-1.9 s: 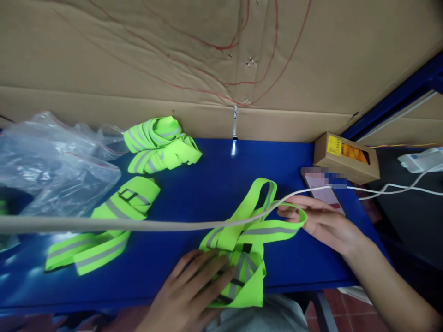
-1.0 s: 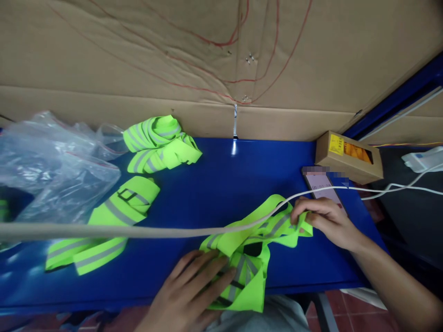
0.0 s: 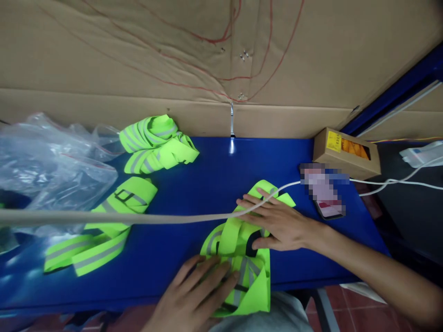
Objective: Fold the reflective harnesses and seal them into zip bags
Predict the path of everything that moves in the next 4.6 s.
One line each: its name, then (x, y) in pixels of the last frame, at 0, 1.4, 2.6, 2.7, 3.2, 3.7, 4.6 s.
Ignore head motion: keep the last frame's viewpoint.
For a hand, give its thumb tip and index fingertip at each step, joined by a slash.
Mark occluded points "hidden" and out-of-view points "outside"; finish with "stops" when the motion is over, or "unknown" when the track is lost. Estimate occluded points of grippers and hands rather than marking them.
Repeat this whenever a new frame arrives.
neon green reflective harness: (241, 247) (256, 243) (256, 235) (256, 235) (255, 230) (250, 211) (235, 185)
left hand: (230, 308)/(239, 279) (260, 269)/(259, 262) (260, 269)/(259, 252) (260, 265)/(260, 248) (259, 259)/(254, 229) (245, 214)/(243, 198) (225, 171)/(229, 180)
right hand: (252, 250)/(236, 216) (271, 280)/(258, 256) (258, 189)/(250, 194) (255, 191)/(249, 198) (280, 277)/(262, 232) (247, 204)/(242, 193) (256, 180)/(253, 176)

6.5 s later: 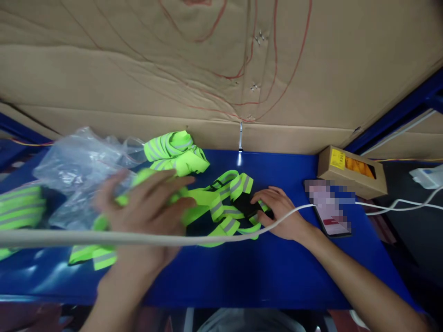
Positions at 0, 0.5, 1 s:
neon green reflective harness: (220, 207) (211, 213) (224, 213)
left hand: (194, 208)/(203, 207) (163, 217)/(164, 205) (219, 267)/(220, 233)
right hand: (259, 214)/(252, 205) (253, 212)/(253, 187) (270, 183)/(268, 173)

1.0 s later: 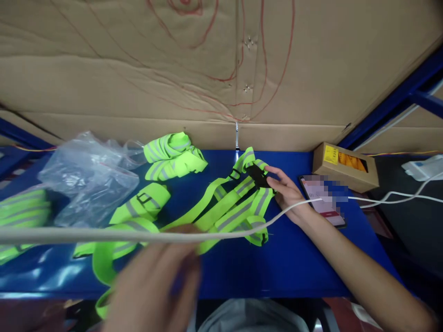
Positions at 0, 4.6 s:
left hand: (217, 256)/(218, 225) (185, 203)/(200, 181)
right hand: (266, 179)/(264, 170) (237, 223)/(217, 193)

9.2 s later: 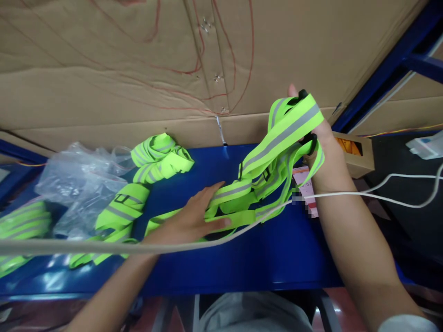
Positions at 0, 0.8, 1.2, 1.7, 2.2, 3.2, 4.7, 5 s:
neon green reflective harness: (260, 177) (260, 146) (228, 184) (230, 194) (245, 207) (239, 207) (244, 217) (241, 213)
left hand: (230, 221)/(224, 186) (204, 148)/(203, 135) (194, 184)/(209, 157) (240, 291)/(233, 241) (242, 294)/(258, 274) (241, 259)/(246, 228) (233, 280)/(245, 253) (234, 258)/(246, 232)
right hand: (287, 83)/(299, 116) (285, 111)/(281, 124) (226, 255)/(233, 250) (240, 236)/(239, 237) (266, 219)/(262, 201) (254, 224)/(240, 202) (271, 235)/(270, 206) (281, 250)/(250, 224)

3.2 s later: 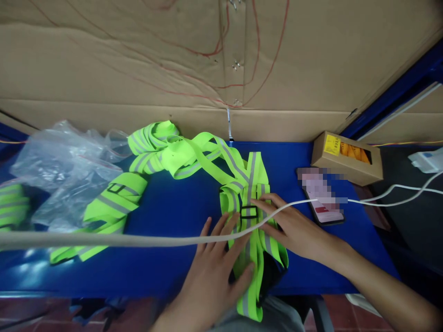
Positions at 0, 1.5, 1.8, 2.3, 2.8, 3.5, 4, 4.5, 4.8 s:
neon green reflective harness: (246, 207) (250, 218) (247, 213) (243, 211) (245, 213) (242, 215) (242, 210) (238, 215) (235, 218)
left hand: (246, 261)/(253, 230) (236, 284)/(250, 256) (238, 260)/(253, 234) (238, 255)/(254, 244) (230, 260)/(239, 253) unknown
right hand: (261, 226)/(248, 202) (279, 239)/(279, 208) (288, 255)/(258, 226) (277, 251)/(251, 223) (276, 227)/(274, 206) (274, 236)/(270, 214) (289, 247)/(290, 230) (270, 275)/(247, 242) (258, 269)/(233, 246)

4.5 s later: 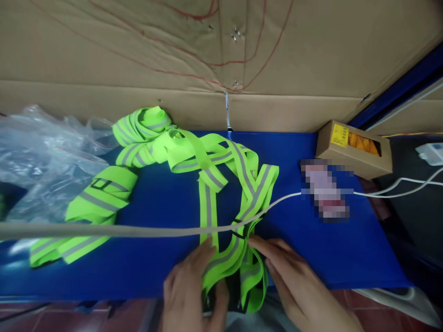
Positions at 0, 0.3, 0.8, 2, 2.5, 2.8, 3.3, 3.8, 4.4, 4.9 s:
neon green reflective harness: (239, 212) (236, 215) (218, 215) (206, 235) (205, 233) (205, 235) (206, 232) (207, 230) (201, 227) (199, 215)
left hand: (213, 279)/(214, 252) (247, 296)/(224, 249) (197, 291)/(203, 262) (149, 302)/(165, 264) (146, 302)/(163, 264) (143, 301)/(163, 265) (142, 299)/(162, 263) (144, 294)/(159, 258) (151, 292)/(162, 254) (146, 292)/(152, 256)
right hand: (273, 275)/(249, 241) (260, 268)/(234, 245) (233, 236)/(223, 232) (250, 151)/(243, 142) (241, 157)/(238, 162) (245, 134)/(246, 133) (246, 149)/(241, 138) (231, 187)/(222, 172) (258, 225)/(231, 226) (228, 216)/(217, 189)

